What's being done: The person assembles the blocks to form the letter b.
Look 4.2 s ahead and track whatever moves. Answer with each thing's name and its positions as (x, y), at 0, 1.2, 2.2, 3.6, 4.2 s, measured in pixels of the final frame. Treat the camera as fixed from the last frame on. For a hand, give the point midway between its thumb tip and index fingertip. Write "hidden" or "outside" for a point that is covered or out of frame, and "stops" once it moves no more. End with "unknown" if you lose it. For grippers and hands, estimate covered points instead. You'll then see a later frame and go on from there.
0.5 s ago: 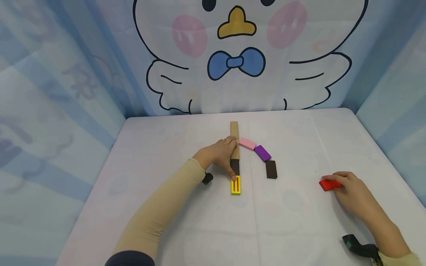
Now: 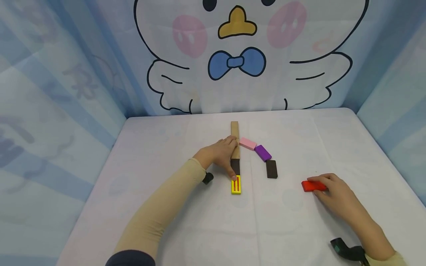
red block: (313, 186) (255, 190) (250, 188) stops
magenta block: hidden hidden hidden (197, 203) (223, 219)
right hand: (311, 186) (253, 190) (248, 187) (195, 205) (223, 221)

